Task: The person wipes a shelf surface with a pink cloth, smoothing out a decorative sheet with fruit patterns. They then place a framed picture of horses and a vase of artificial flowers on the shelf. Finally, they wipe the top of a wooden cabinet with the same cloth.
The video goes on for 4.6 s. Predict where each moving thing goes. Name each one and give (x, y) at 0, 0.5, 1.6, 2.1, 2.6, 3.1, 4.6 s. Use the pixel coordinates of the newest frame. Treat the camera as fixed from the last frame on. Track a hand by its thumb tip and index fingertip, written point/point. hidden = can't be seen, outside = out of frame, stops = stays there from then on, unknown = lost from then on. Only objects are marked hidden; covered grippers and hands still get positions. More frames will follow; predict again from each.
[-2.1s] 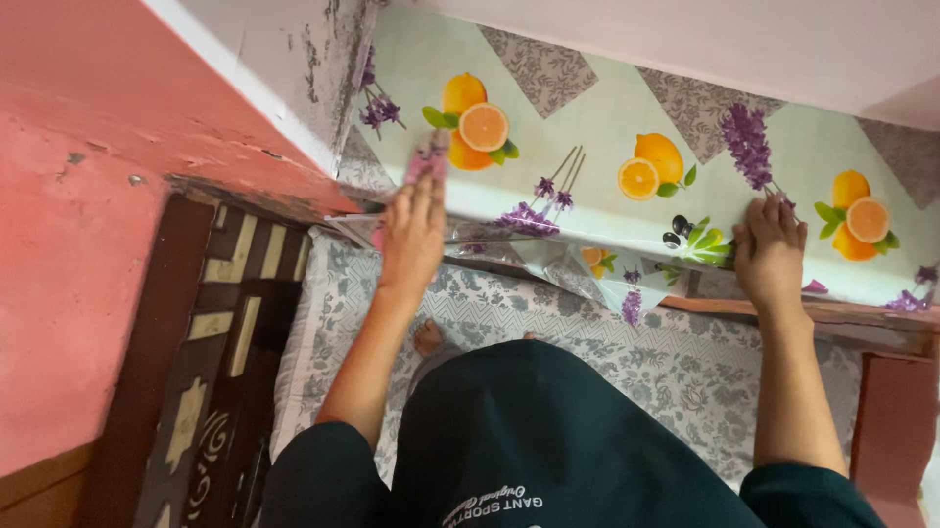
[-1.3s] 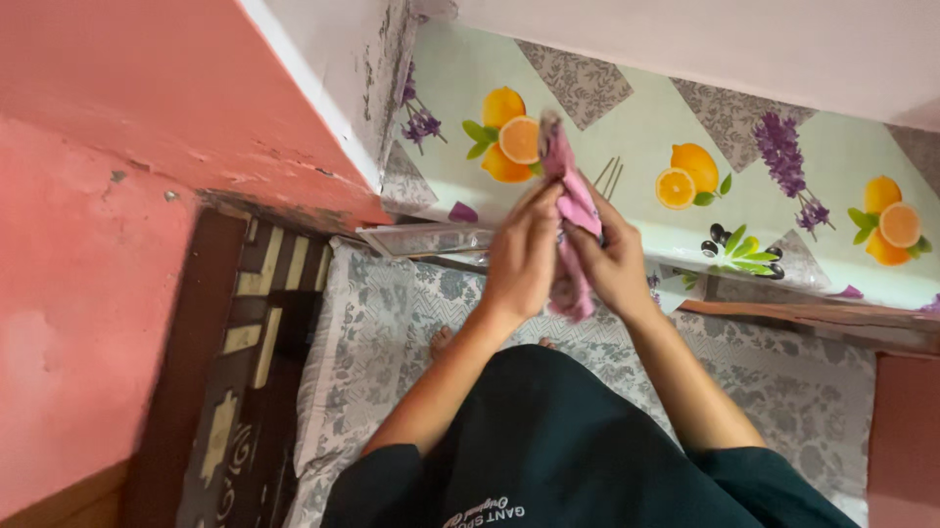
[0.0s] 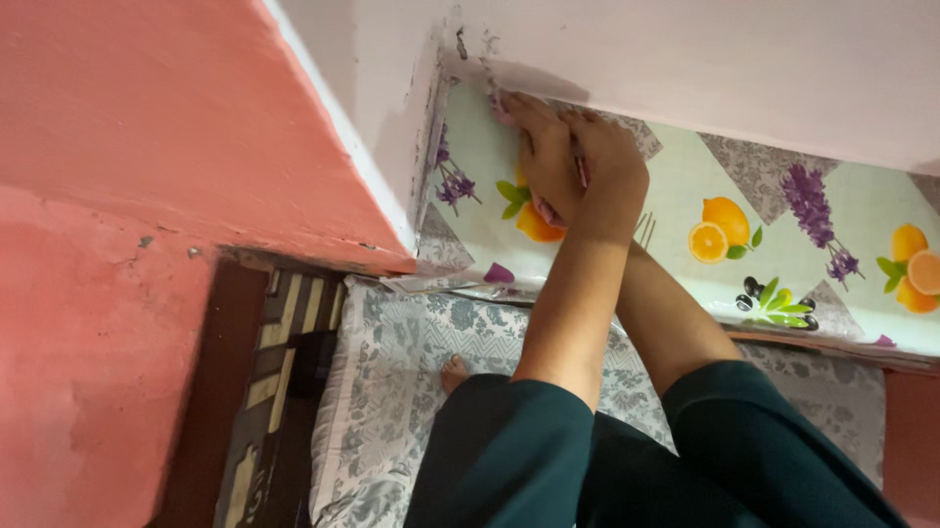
pink floral cloth: (546, 183) (555, 163) (550, 187) (447, 305) (514, 231) (470, 277) (716, 403)
left hand: (627, 149)/(596, 124) (626, 178)/(606, 138) (614, 149)/(602, 123) (620, 187)/(610, 133) (614, 132)/(584, 108) (612, 130)/(580, 107) (719, 383)/(744, 312)
right hand: (514, 124)/(495, 97) (504, 121)/(474, 91) (476, 197)/(446, 183) (474, 330)/(438, 302) (494, 151)/(469, 116) (479, 286)/(433, 268) (802, 379)/(778, 353)

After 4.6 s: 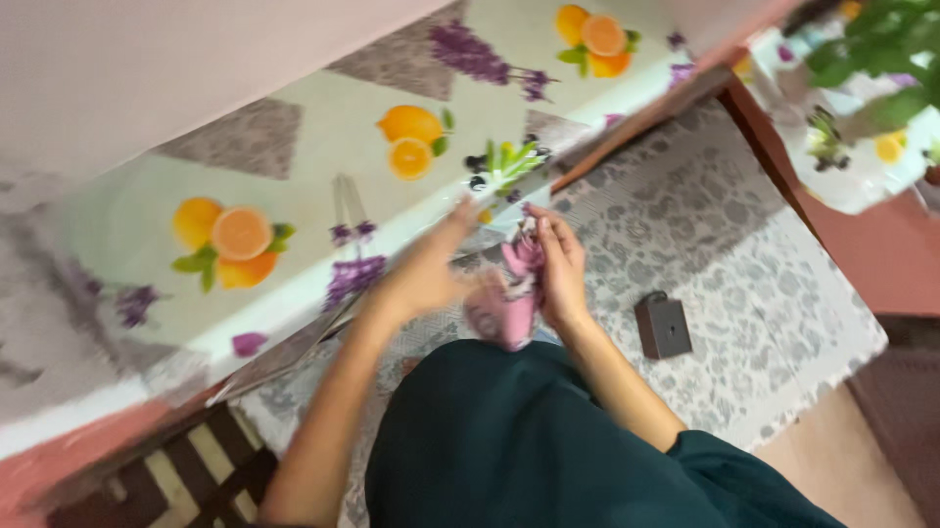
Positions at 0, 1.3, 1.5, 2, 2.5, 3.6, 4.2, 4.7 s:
pink floral cloth: (510, 290) (592, 230) (591, 233) (549, 257) (508, 268) (562, 255) (426, 301) (320, 415)
vase of artificial flowers: (889, 73) outside (917, 148) outside outside outside stops
vase of artificial flowers: hidden (926, 9) (926, 9) (926, 9) (926, 9) (916, 18) (609, 147) (99, 166)
left hand: (487, 280)/(470, 201) (599, 241)/(603, 202) (597, 243)/(601, 202) (555, 265)/(553, 222) (517, 276)/(506, 237) (571, 262)/(569, 220) (435, 303)/(415, 265) (333, 410)/(284, 381)
right hand: (545, 221)/(527, 208) (848, 157)/(917, 148) (789, 183)/(849, 165) outside outside (802, 90)/(914, 54) (535, 242)/(574, 171) (191, 227)/(157, 125)

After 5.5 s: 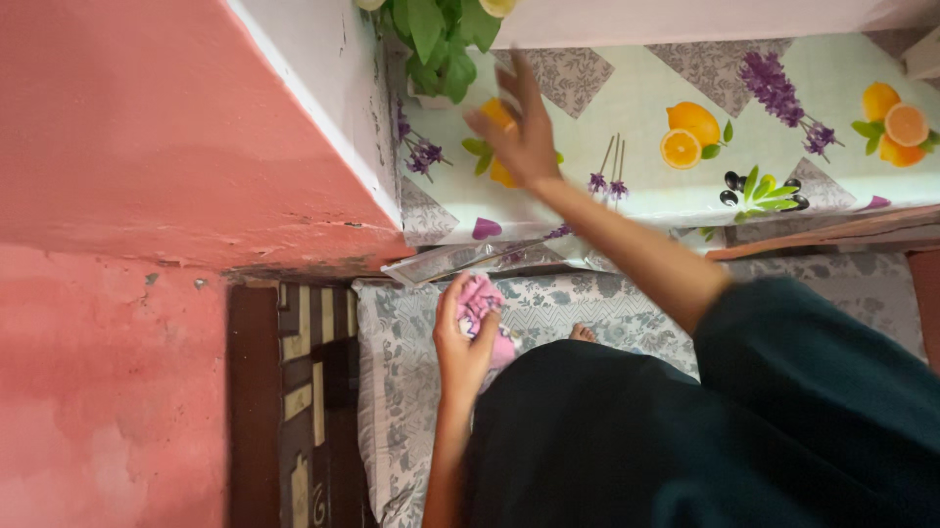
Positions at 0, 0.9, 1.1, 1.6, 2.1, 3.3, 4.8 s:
pink floral cloth: (482, 311) (420, 165) (412, 147) (520, 311) (518, 167) (555, 143) (515, 133)
left hand: (493, 311)/(466, 274) (564, 162)/(502, 141) (560, 157)/(523, 150) (575, 158)/(510, 135) (455, 184)/(455, 148) (516, 237)/(467, 152) (516, 241)/(466, 157)
right hand: (473, 123)/(509, 65) (432, 201)/(424, 154) (421, 184)/(411, 136) (467, 353)/(446, 335) (527, 208)/(520, 169) (566, 194)/(542, 151) (524, 180)/(505, 150)

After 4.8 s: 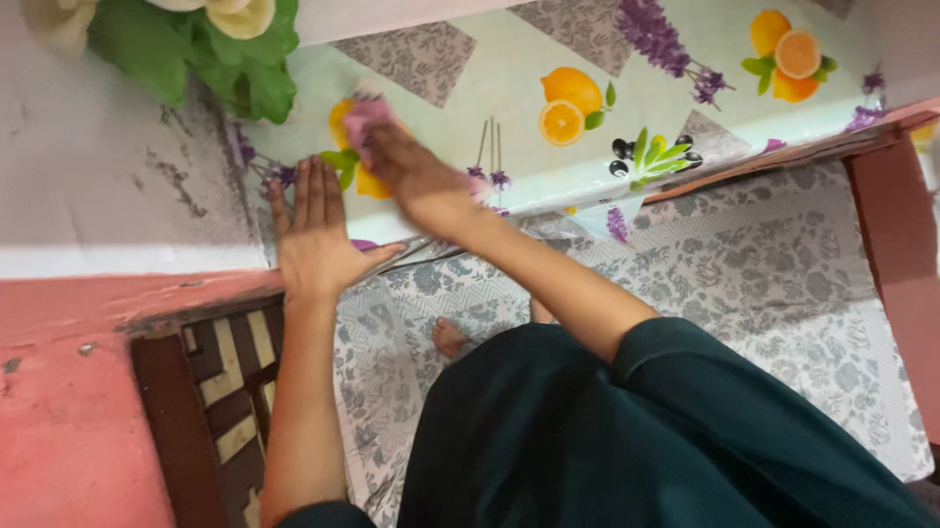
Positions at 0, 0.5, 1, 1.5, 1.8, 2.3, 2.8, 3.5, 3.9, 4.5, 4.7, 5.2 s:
pink floral cloth: (373, 129) (696, 46) (399, 103) (543, 21) outside outside (410, 150) (762, 42) (841, 22) (438, 165) (372, 194) (488, 166)
left hand: (402, 247)/(323, 166) (402, 244)/(322, 162) (400, 244)/(322, 161) (398, 242)/(319, 160) (397, 243)/(320, 161) (395, 241)/(320, 162) (398, 238)/(322, 164) (398, 239)/(315, 165) (400, 238)/(316, 159) (400, 237)/(324, 156) (385, 234)/(328, 160) (405, 239)/(325, 161)
right hand: (396, 179)/(368, 149) (689, 92)/(684, 51) (439, 157)/(403, 109) (553, 84)/(529, 45) (671, 39)/outside (746, 18)/outside (443, 193)/(410, 168) (756, 81)/(756, 51) (830, 52)/(835, 21) (460, 224)/(441, 209) (391, 244)/(373, 204) (516, 210)/(496, 176)

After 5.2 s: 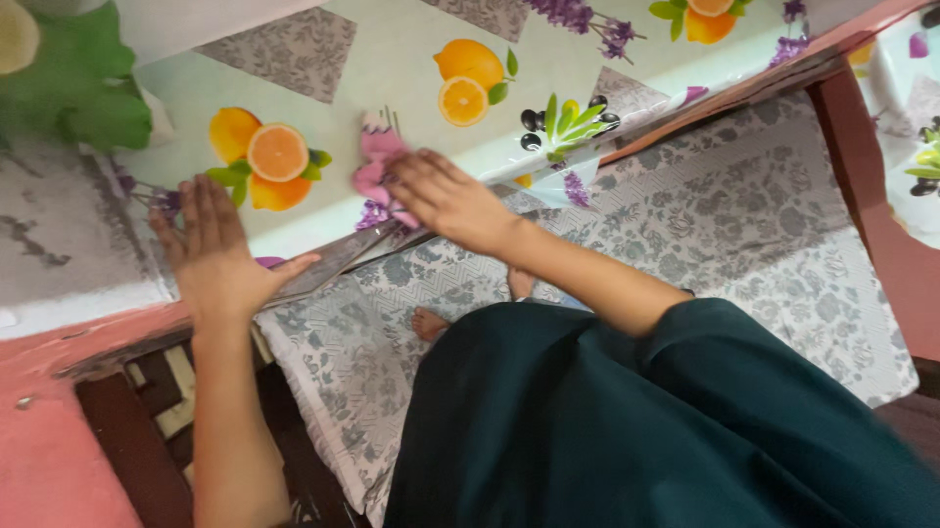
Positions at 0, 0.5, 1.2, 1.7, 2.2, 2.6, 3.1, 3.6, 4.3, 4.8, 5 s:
pink floral cloth: (382, 169) (556, 106) (754, 40) (803, 71) (634, 316) (639, 364) (637, 318) (688, 207) outside outside outside
framed picture of horses: (345, 258) (345, 258) (345, 258) (345, 258) (355, 257) (373, 277) (463, 365) (589, 335) outside outside outside
left hand: (315, 257)/(211, 188) (314, 253)/(206, 193) (311, 258)/(205, 192) (337, 266)/(251, 224) (341, 249)/(332, 224) (361, 309)/(356, 286) (434, 421)/(445, 360) (280, 505)/(201, 466) outside outside outside
right hand: (423, 210)/(392, 178) (586, 144)/(560, 114) (765, 74)/(758, 36) (792, 122)/(820, 68) (648, 343)/(642, 313) (646, 342)/(651, 354) (627, 292)/(624, 249) (888, 258)/(854, 244) outside outside outside

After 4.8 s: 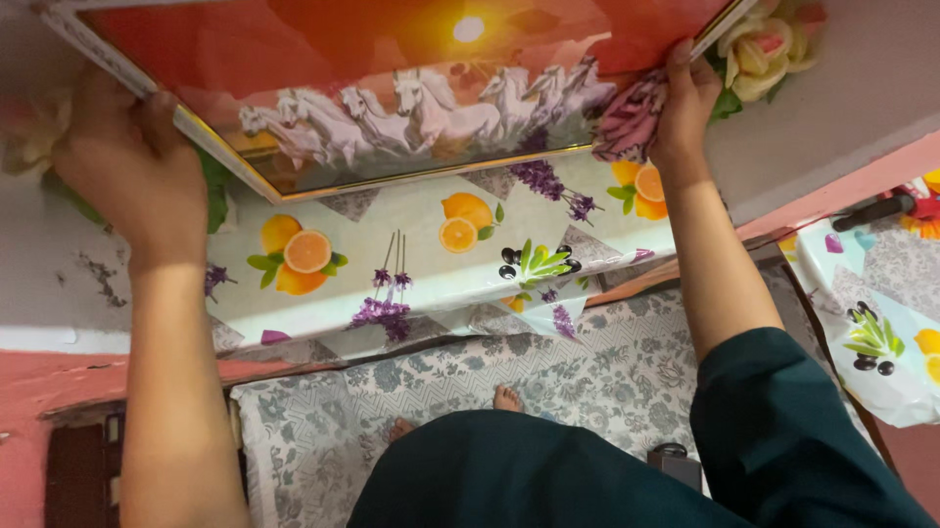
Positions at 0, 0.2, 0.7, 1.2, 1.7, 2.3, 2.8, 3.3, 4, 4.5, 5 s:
pink floral cloth: (629, 120) (622, 117) (618, 107) (613, 90) (612, 88) (592, 160) (537, 373) (502, 439) outside outside outside
framed picture of horses: (419, 88) (417, 87) (419, 75) (427, 64) (424, 64) (450, 113) (450, 113) (450, 113) hidden hidden hidden
left hand: (154, 119)/(150, 96) (161, 116)/(157, 91) (176, 108)/(160, 82) (168, 74)/(152, 52) (176, 57)/(149, 29) (385, 184)/(353, 137) (527, 370)/(520, 332) (488, 450)/(490, 430) outside outside outside
right hand: (687, 44)/(659, 41) (676, 41)/(651, 46) (665, 27)/(646, 43) (653, 4)/(634, 35) (646, 1)/(630, 21) (627, 105)/(632, 99) (553, 329)/(537, 339) (524, 465)/(484, 397) outside outside outside

